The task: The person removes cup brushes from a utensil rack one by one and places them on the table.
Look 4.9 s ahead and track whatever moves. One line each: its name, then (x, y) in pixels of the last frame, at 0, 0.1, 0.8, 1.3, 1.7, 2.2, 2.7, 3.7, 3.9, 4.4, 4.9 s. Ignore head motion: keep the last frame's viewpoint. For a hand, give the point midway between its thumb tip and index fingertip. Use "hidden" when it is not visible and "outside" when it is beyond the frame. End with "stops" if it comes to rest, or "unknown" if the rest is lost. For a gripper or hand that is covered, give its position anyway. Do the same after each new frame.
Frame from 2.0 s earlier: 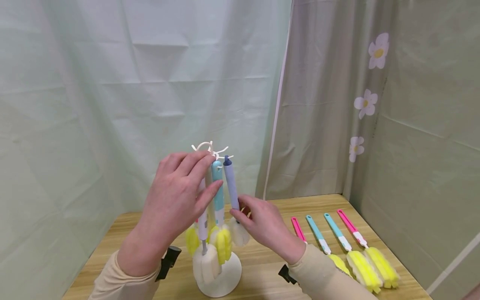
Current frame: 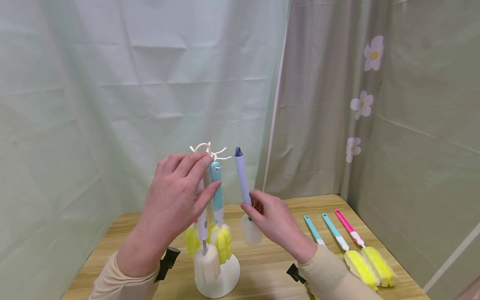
periwinkle-handled cup brush with white sponge: (247, 197) (238, 195) (252, 197) (259, 204) (263, 215) (273, 234) (277, 242) (280, 247) (280, 247) (279, 249) (278, 251)
right hand: (235, 207) (235, 206) (249, 209) (258, 215) (263, 224) (266, 237) (269, 241) (275, 245) (275, 245) (274, 248) (276, 254)

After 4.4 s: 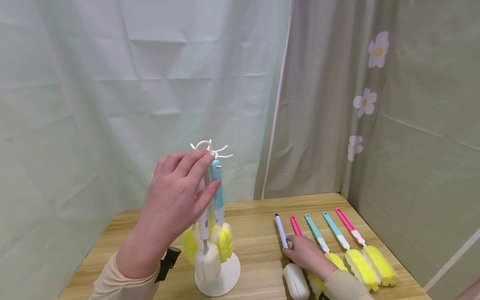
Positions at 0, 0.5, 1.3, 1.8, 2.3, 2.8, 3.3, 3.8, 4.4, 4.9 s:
periwinkle-handled cup brush with white sponge: (287, 253) (287, 255) (287, 256) (295, 285) stops
teal-handled cup brush with yellow sponge: (219, 211) (219, 211) (219, 211) (219, 211) (219, 211) (219, 211) (219, 211) (219, 211) (232, 193) (232, 193)
right hand: (275, 246) (278, 253) (278, 249) (278, 238) (272, 235) (262, 230) (241, 219) (224, 210) (219, 206) (218, 205)

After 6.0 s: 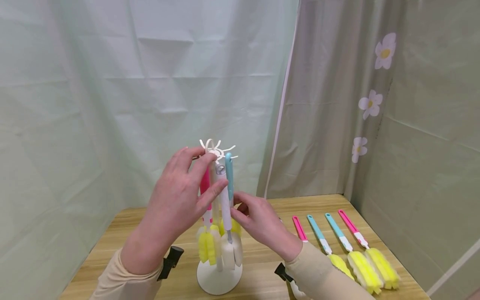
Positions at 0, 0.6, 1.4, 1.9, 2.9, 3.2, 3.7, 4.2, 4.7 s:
teal-handled cup brush with yellow sponge: (231, 197) (231, 198) (234, 197) (237, 197) (245, 199) (251, 199) (261, 205) (267, 213) (271, 219)
right hand: (217, 207) (218, 206) (220, 204) (223, 203) (232, 205) (237, 205) (246, 209) (252, 217) (256, 219)

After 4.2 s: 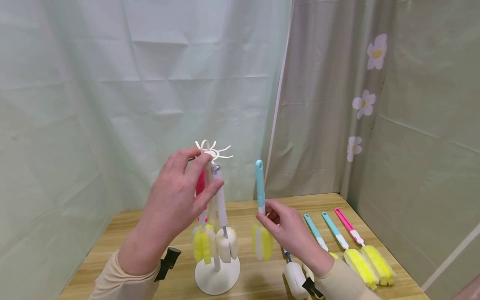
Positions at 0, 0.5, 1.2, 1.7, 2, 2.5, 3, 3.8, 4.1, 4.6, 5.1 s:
teal-handled cup brush with yellow sponge: (262, 211) (266, 216) (268, 228) (266, 241) (265, 245) (264, 247) (265, 249) (266, 252) (266, 253) stops
right hand: (249, 216) (253, 219) (253, 229) (250, 237) (250, 238) (251, 237) (253, 239) (252, 244) (253, 244) (256, 245) (256, 247)

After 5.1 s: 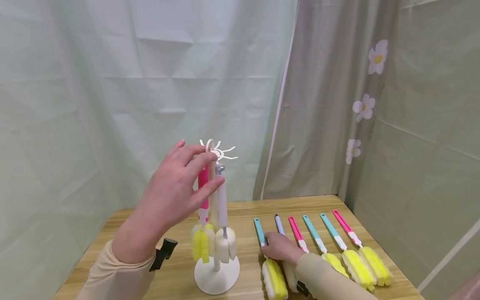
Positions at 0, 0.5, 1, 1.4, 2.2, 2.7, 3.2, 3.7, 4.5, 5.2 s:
pale lilac-handled cup brush with white sponge: (223, 217) (223, 217) (223, 217) (223, 217) (245, 213) (246, 212) (246, 210) (250, 207) (261, 210) (268, 212)
right hand: (256, 247) (256, 237) (244, 220) (234, 212) (223, 209) (221, 211) (221, 212) (224, 209) (233, 209) (242, 211)

